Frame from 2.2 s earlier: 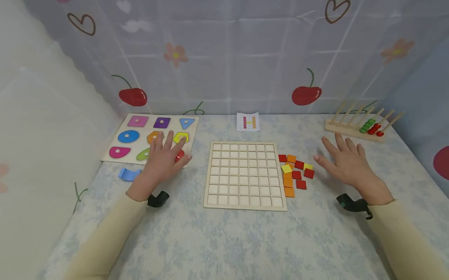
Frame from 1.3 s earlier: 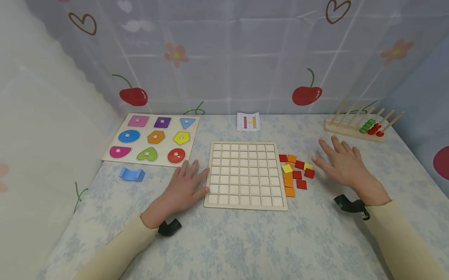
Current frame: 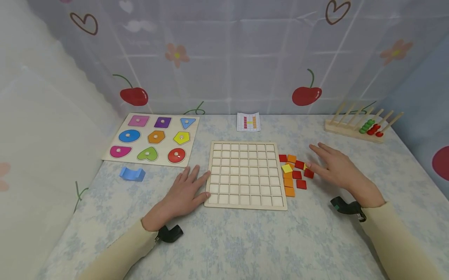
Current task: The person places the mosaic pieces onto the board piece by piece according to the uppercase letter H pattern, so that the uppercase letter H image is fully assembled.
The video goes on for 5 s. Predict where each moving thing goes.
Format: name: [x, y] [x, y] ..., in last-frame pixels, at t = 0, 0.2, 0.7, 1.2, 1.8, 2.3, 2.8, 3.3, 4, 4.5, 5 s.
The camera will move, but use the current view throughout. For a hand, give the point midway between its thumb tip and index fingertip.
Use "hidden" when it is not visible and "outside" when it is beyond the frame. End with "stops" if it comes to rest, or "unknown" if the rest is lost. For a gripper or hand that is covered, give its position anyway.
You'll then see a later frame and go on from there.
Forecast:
red square mosaic tile: [309, 173] [309, 173] [309, 173] [309, 172] [308, 170] [308, 171] [308, 170] [298, 161] [253, 152] [238, 151] [235, 153]
right hand: [310, 157] [310, 161] [309, 172] [308, 175] [308, 173] [308, 173] [308, 172] [299, 164] [255, 154] [239, 153] [236, 154]

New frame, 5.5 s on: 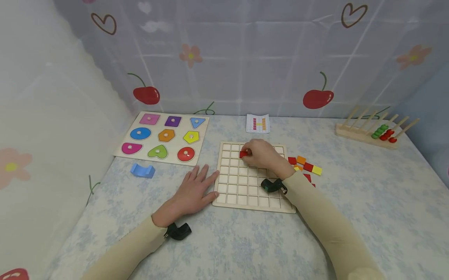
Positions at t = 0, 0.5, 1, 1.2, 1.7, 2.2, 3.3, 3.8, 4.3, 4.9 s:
right hand: [245, 156] [244, 155] [244, 155] [244, 155] [260, 155] [294, 161] [308, 167] stops

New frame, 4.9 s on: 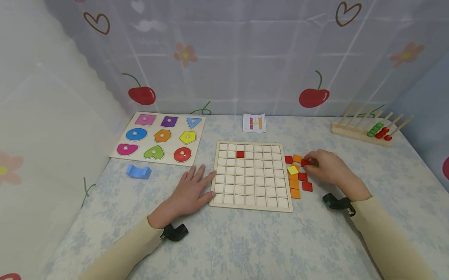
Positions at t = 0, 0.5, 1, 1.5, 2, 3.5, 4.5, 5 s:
red square mosaic tile: [306, 162] [306, 161] [306, 161] [299, 160] [273, 158] [240, 161] stops
right hand: [306, 165] [307, 165] [306, 165] [299, 162] [274, 161] [242, 162] stops

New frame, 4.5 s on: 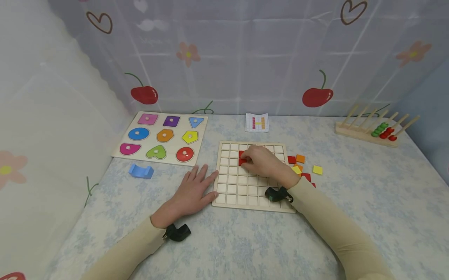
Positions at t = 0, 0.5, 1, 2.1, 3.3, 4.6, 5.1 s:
right hand: [244, 163] [244, 163] [244, 164] [247, 163] [313, 185] stops

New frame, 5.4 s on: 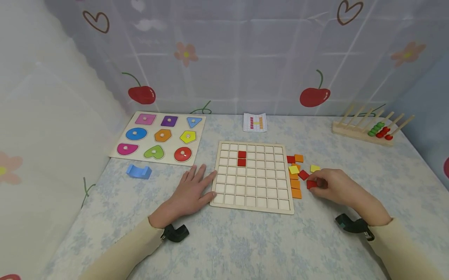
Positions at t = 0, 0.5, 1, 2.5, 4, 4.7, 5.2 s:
red square mosaic tile: [311, 184] [312, 184] [303, 178] [243, 170] stops
right hand: [311, 187] [311, 186] [302, 181] [243, 173] stops

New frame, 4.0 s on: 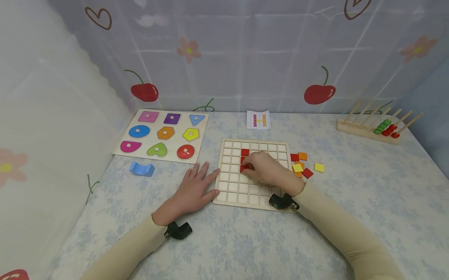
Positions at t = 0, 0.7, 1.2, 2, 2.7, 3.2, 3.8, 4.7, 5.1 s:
right hand: [244, 171] [244, 171] [244, 172] [245, 171] [285, 162] [308, 172] stops

